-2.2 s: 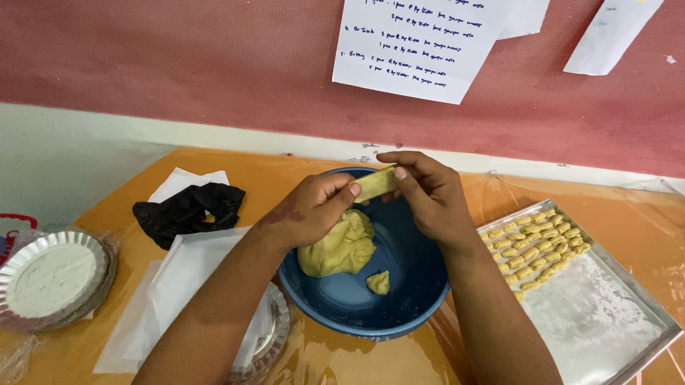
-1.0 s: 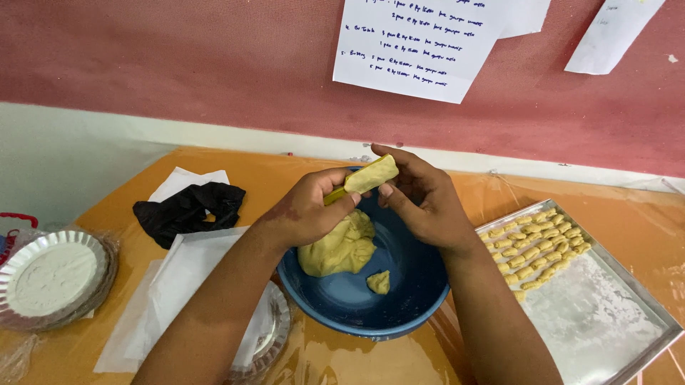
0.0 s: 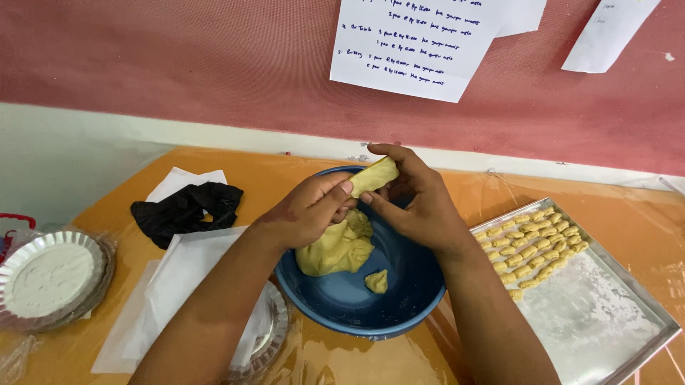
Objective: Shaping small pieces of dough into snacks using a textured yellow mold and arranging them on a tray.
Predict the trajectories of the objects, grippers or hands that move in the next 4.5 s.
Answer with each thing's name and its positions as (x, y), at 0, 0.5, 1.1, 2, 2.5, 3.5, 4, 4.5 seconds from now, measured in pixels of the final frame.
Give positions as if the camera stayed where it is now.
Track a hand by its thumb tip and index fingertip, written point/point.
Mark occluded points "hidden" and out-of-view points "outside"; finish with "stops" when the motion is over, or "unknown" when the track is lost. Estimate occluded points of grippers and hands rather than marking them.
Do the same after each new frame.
small dough piece: (374, 178) (370, 175) (369, 174) (375, 168) (377, 168) stops
left hand: (349, 181)/(347, 211) (353, 193)/(348, 212) (350, 205)/(361, 205) (360, 199)/(368, 206) (363, 212)/(389, 187) (361, 214)/(378, 207) (361, 199)/(378, 197) (358, 198)/(375, 197)
right hand: (364, 198)/(368, 147) (371, 194)/(372, 138) (374, 193)/(375, 135) (365, 195)/(389, 129) (371, 185)/(387, 131) (385, 167)/(391, 140) (380, 176)/(393, 143) (374, 176)/(382, 151)

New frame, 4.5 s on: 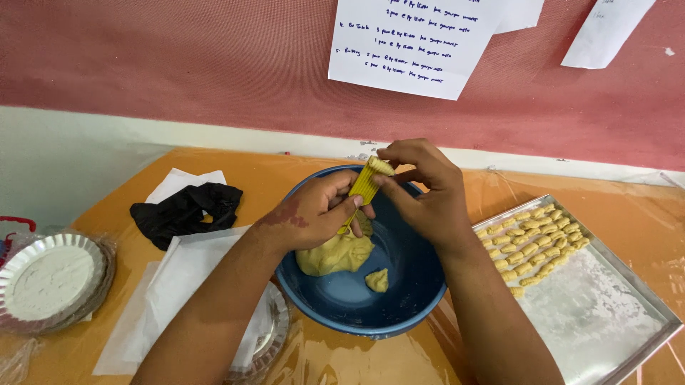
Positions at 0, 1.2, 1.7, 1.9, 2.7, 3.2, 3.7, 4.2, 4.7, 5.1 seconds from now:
yellow ridged plastic mold: (363, 191) (363, 182) (367, 182) (367, 184) (364, 185) (361, 176) (321, 159) (330, 155) (330, 167) (335, 168)
small dough piece: (381, 166) (560, 151) (576, 258) (540, 294) (526, 293) (515, 293) stops
small dough piece: (377, 280) (377, 280) (377, 280) (377, 280) (377, 280) (377, 280) (377, 280) (371, 251) (361, 179) (353, 183)
left hand: (357, 197)/(375, 196) (360, 195)/(375, 176) (361, 198)/(372, 199) (361, 199)/(373, 198) (361, 198)/(376, 192) (358, 191)/(368, 184) (324, 164)/(329, 151) (334, 170)/(339, 156) (365, 187)/(359, 172) (364, 193)/(361, 171)
right hand: (374, 175)/(381, 150) (544, 156)/(552, 142) (577, 268)/(573, 258) (534, 308)/(536, 292) (508, 320)/(498, 309) (513, 301)/(510, 291) (389, 258)/(373, 243) (379, 256)/(362, 251) (366, 189)/(359, 165) (367, 191)/(360, 178)

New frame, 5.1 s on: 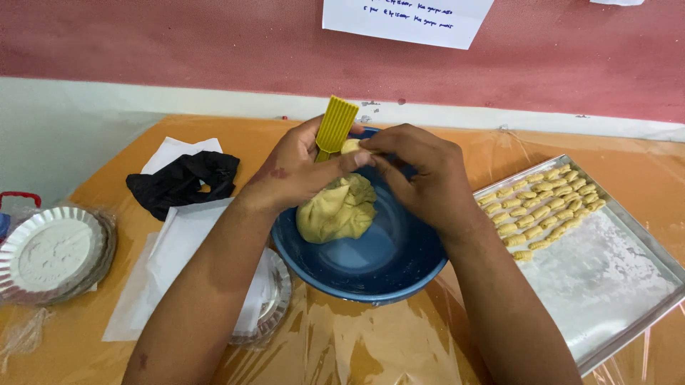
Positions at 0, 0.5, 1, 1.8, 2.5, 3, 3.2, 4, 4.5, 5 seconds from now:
yellow ridged plastic mold: (333, 132) (330, 141) (328, 143) (358, 187) (335, 136) (345, 160) (331, 143) (350, 156) stops
small dough piece: (352, 148) (354, 154) (398, 129) (393, 145) (388, 140) (381, 170) (372, 155) (372, 154) (367, 150) (368, 149)
small dough scrap: hidden hidden (358, 150) (371, 218) (351, 245) stops
left hand: (364, 157)/(361, 134) (360, 152)/(360, 153) (355, 154)/(356, 152) (378, 231)/(377, 205) (354, 147)/(355, 134) (370, 176)/(372, 170) (360, 158)/(358, 153) (364, 149)/(369, 157) stops
right hand: (368, 155)/(359, 141) (369, 156)/(362, 147) (407, 123)/(409, 111) (399, 137)/(386, 122) (391, 136)/(375, 139) (359, 174)/(377, 159) (358, 171)/(366, 136) (362, 164)/(369, 137) (374, 151)/(373, 139) (368, 153)/(368, 142)

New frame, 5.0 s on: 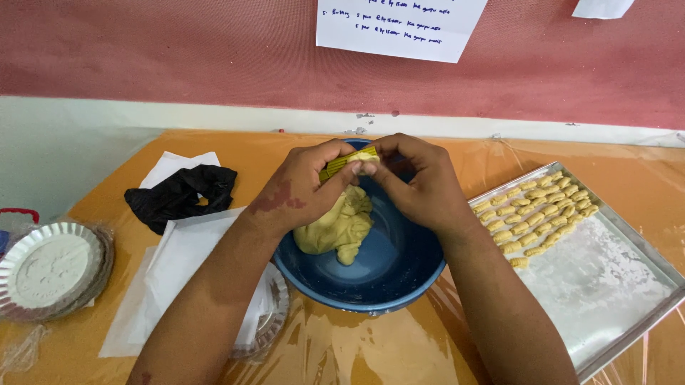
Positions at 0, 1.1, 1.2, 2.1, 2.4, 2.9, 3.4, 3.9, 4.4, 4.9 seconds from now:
right hand: (362, 164)/(362, 153) (364, 164)/(356, 155) (367, 164)/(357, 153) (369, 167)/(365, 166) (376, 156)/(370, 158) (375, 151)/(366, 152) (378, 157)/(363, 149) (374, 160)/(362, 152) (368, 163)/(364, 158) (374, 156)/(370, 156)

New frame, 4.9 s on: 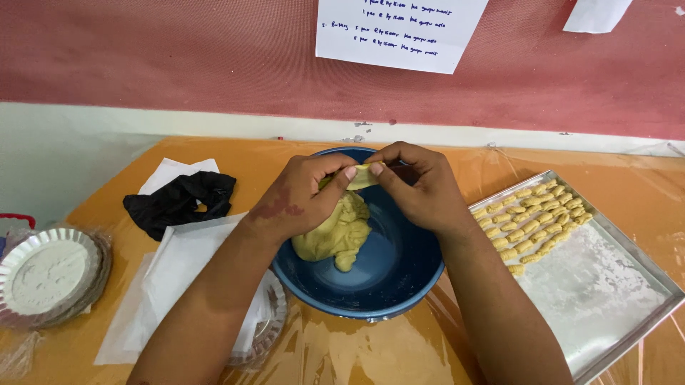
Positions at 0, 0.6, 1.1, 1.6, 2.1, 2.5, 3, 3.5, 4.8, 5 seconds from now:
yellow ridged plastic mold: (347, 178) (342, 168) (349, 173) (357, 159) (359, 168) (360, 172) (367, 162) (364, 142) (358, 164) (357, 162)
small dough piece: (362, 176) (358, 162) (366, 170) (363, 180) (365, 190) (359, 197) (364, 184) (363, 163) (357, 184) (355, 185)
left hand: (348, 168)/(364, 177) (357, 172)/(356, 161) (353, 177)/(352, 178) (351, 164)/(345, 149) (354, 177)/(359, 173) (352, 174)/(356, 182) (359, 186)/(357, 182) (357, 182)/(355, 188) (355, 180)/(354, 176) (353, 173)/(354, 176)
right hand: (372, 163)/(368, 164) (374, 162)/(366, 143) (367, 170)/(363, 142) (360, 176)/(354, 152) (367, 173)/(363, 162) (368, 169)/(364, 176) (371, 162)/(370, 163) (364, 169)/(367, 166) (363, 178)/(363, 173) (360, 175)/(360, 170)

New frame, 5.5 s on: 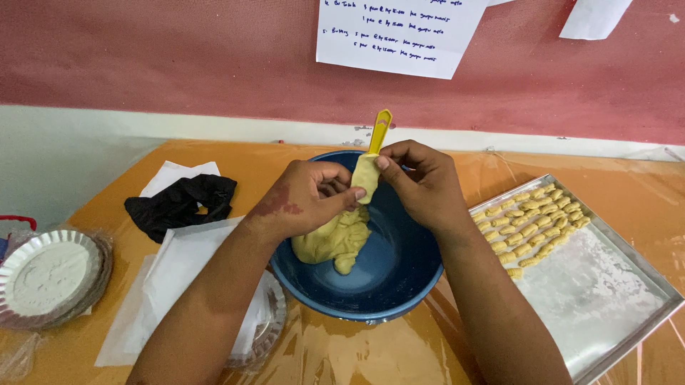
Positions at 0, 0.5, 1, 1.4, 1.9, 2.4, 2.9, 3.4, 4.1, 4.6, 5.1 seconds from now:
yellow ridged plastic mold: (372, 157) (367, 143) (368, 142) (354, 134) (360, 136) (359, 155) (357, 165) (362, 173) (349, 154) (364, 142) (358, 142)
small dough piece: (365, 178) (365, 164) (365, 164) (356, 155) (360, 158) (358, 177) (355, 188) (359, 194) (357, 173) (365, 163) (368, 162)
left hand: (360, 193)/(356, 196) (361, 192)/(357, 196) (355, 181)/(357, 193) (354, 175)/(351, 194) (353, 178)/(350, 194) (354, 175)/(347, 184) (354, 183)/(350, 191) (359, 185)/(354, 177) (347, 160)/(348, 163) (360, 186)/(356, 195) (356, 174)/(354, 157)
right hand: (377, 159)/(374, 157) (362, 171)/(362, 157) (363, 171)/(363, 158) (358, 193)/(362, 147) (366, 174)/(361, 165) (369, 173)/(364, 176) (367, 179)/(361, 179) (370, 177)/(365, 173) (364, 182)/(360, 168) (363, 172)/(367, 160) (372, 169)/(368, 158)

